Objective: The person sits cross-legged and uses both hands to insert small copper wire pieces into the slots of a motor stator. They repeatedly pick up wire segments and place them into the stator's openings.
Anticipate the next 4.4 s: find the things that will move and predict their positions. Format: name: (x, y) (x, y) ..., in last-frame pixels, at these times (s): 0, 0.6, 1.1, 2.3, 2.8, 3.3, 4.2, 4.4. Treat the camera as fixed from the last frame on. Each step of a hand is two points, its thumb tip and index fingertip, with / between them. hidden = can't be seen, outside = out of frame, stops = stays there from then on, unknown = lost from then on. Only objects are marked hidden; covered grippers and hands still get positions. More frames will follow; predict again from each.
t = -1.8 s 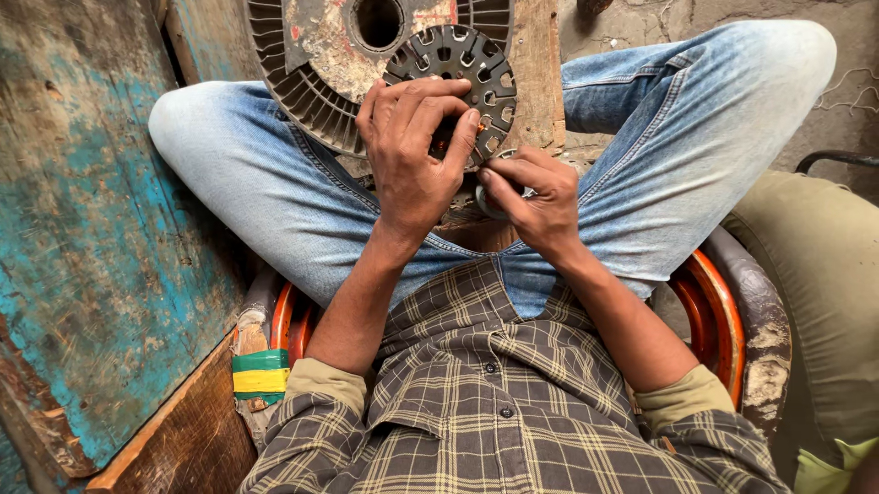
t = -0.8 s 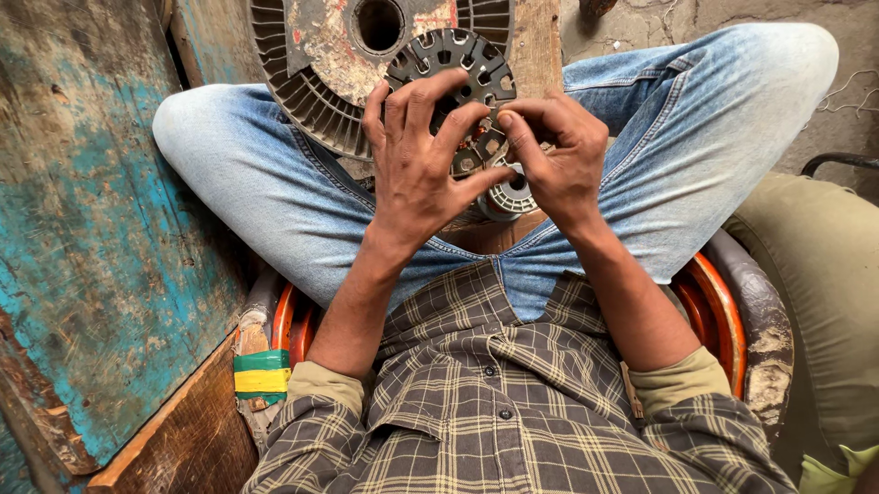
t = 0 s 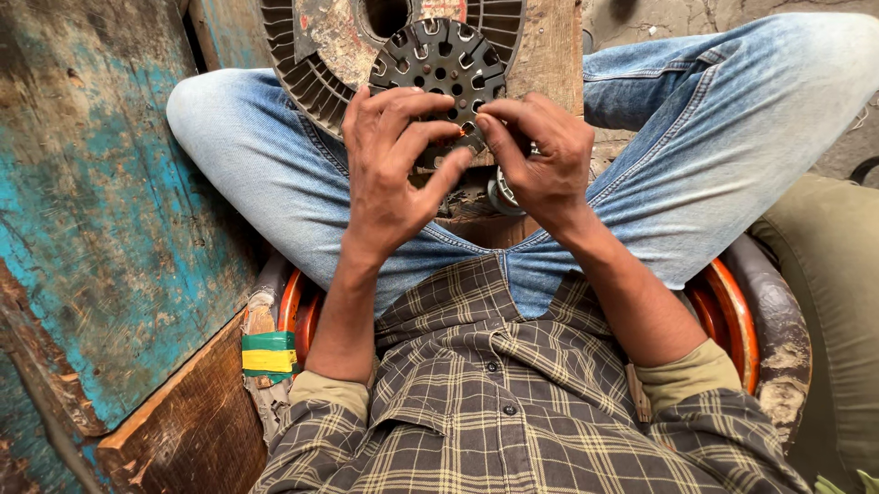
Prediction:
thin copper wire: (470, 126) (491, 138) (488, 165) hidden hidden (467, 122) (489, 144) (490, 145)
left hand: (470, 156)/(453, 136) (461, 134)/(454, 135) (460, 129)/(452, 132) (463, 132)/(456, 135) (468, 133)/(460, 133) (475, 136)/(467, 132) (479, 170)/(477, 135) (472, 166)/(475, 136)
right hand: (482, 119)/(484, 112) (519, 153)/(518, 144) (542, 235)/(523, 196) (639, 338)/(662, 277) (785, 115)/(814, 55) (477, 144)/(476, 116) (500, 160)/(501, 146) (503, 162)/(505, 148)

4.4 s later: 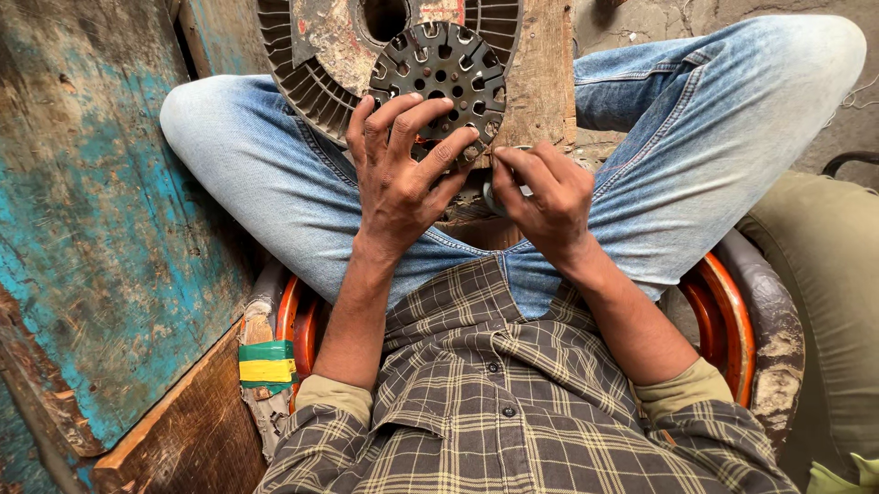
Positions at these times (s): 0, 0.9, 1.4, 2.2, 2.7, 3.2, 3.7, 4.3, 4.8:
thin copper wire: (486, 145) (460, 155) (460, 143) (481, 138) (481, 138) (467, 150) (460, 155) (462, 156) (466, 133)
left hand: (469, 167)/(471, 136) (447, 178)/(456, 127) (462, 180)/(456, 130) (465, 168)/(467, 133) (464, 172)/(465, 131) (459, 177)/(462, 132) (453, 177)/(461, 134) (466, 174)/(463, 130) (469, 177)/(459, 119)
right hand: (499, 161)/(501, 148) (465, 188)/(462, 178) (470, 160)/(469, 153) (493, 150)/(496, 137) (486, 147)/(480, 140) (468, 178)/(466, 176) (468, 187)/(467, 176) (469, 180)/(471, 171) (471, 106)/(481, 101)

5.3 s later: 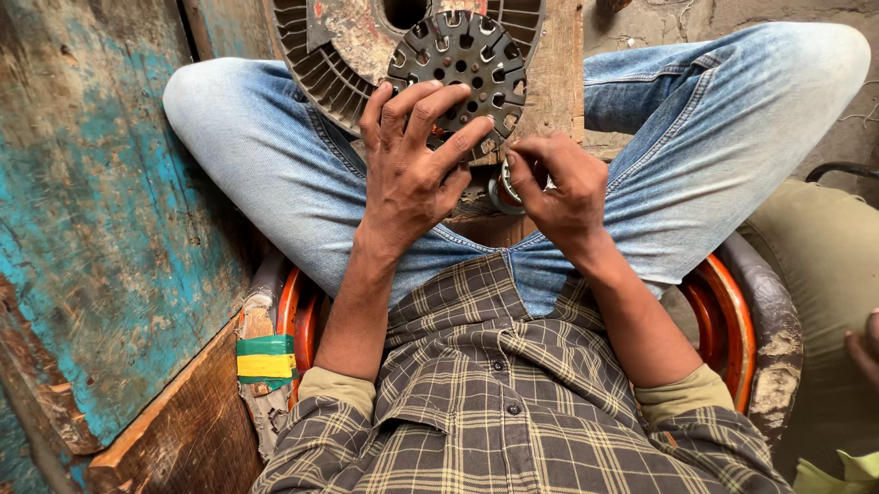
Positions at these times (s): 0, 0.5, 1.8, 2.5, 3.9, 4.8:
thin copper wire: (501, 139) (484, 130) (505, 130) (492, 129) (496, 121) (507, 136)
left hand: (468, 160)/(490, 124) (461, 174)/(480, 118) (486, 168)/(485, 128) (473, 167)/(488, 122) (499, 164)/(487, 118) (494, 157)/(490, 122)
right hand: (514, 156)/(520, 150) (470, 162)/(465, 152) (521, 133)/(524, 131) (477, 136)/(467, 125) (518, 96)/(506, 101) (521, 153)/(516, 149)

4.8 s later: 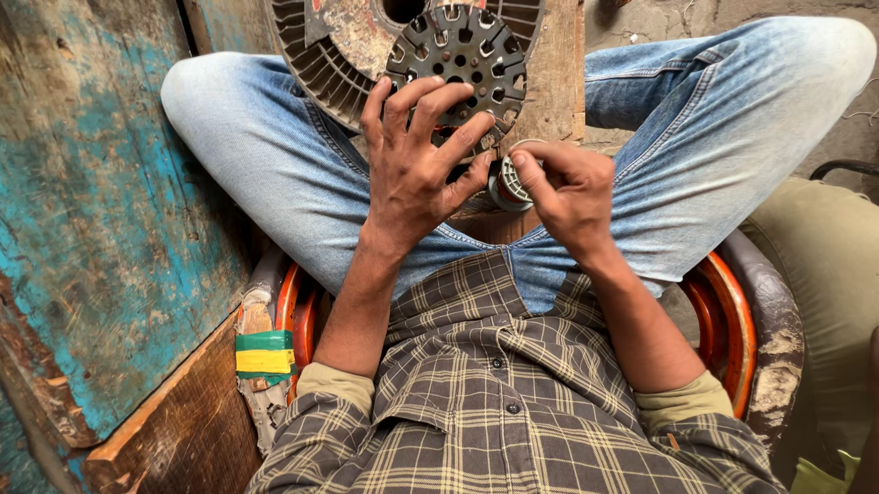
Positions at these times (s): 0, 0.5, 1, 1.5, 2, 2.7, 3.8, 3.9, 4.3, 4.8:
thin copper wire: (504, 136) (493, 132) (477, 149) (475, 148) (479, 135) (501, 124) (492, 126) (492, 123) (480, 145) (478, 147)
left hand: (491, 157)/(487, 122) (481, 161)/(479, 126) (473, 165)/(476, 133) (472, 162)/(477, 128) (485, 166)/(479, 121) (486, 161)/(492, 120) (470, 168)/(484, 124) stops
right hand: (519, 153)/(513, 150) (492, 139)/(495, 140) (474, 185)/(470, 173) (469, 194)/(464, 182) (475, 147)/(474, 143) (510, 119)/(516, 115) (479, 163)/(481, 162) (479, 171)/(482, 172) (489, 175)/(490, 171) (482, 173)/(483, 166)

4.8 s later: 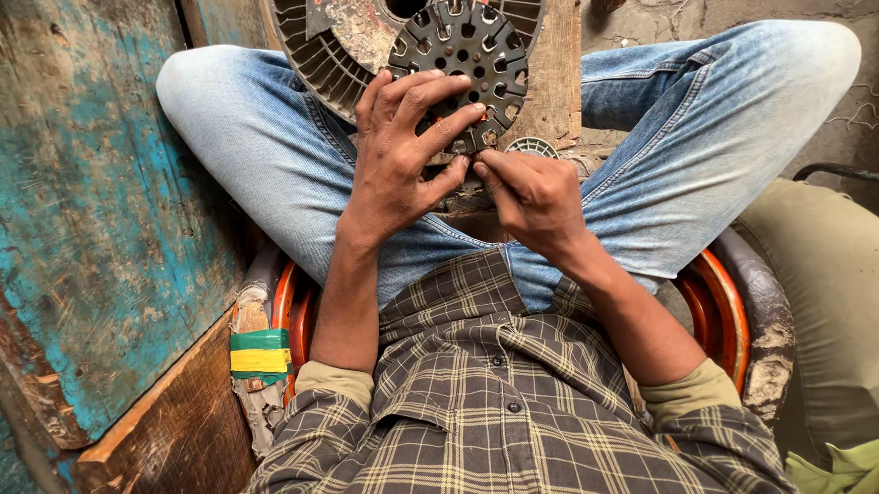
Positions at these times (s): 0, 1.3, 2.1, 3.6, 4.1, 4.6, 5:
thin copper wire: (475, 140) (486, 108) (482, 112) (486, 125) (475, 147) stops
left hand: (468, 162)/(480, 115) (489, 160)/(478, 121) (444, 164)/(460, 125) (469, 171)/(477, 121) (470, 168)/(480, 118) (465, 163)/(480, 118) (464, 163)/(478, 118)
right hand: (478, 167)/(479, 159) (505, 83)/(497, 82) (502, 103)/(505, 96) (473, 144)/(463, 142) (484, 166)/(484, 157) (476, 173)/(471, 163) (480, 165)/(482, 159)

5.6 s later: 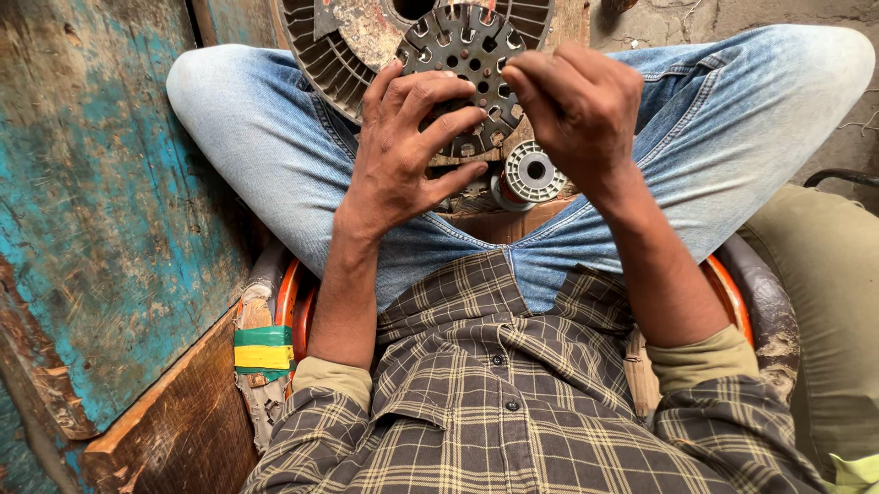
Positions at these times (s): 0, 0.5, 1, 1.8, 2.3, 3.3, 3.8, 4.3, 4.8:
thin copper wire: (496, 89) (524, 119) (522, 126) hidden hidden hidden (502, 123) (498, 116) (500, 127)
right hand: (511, 74)/(521, 70) (575, 120)/(558, 119) (574, 141)/(561, 113) (730, 348)/(780, 286) (608, 123)/(578, 130) (777, 66)/(817, 18) (510, 138)/(519, 120) (503, 112)/(520, 107) (496, 137)/(499, 134)

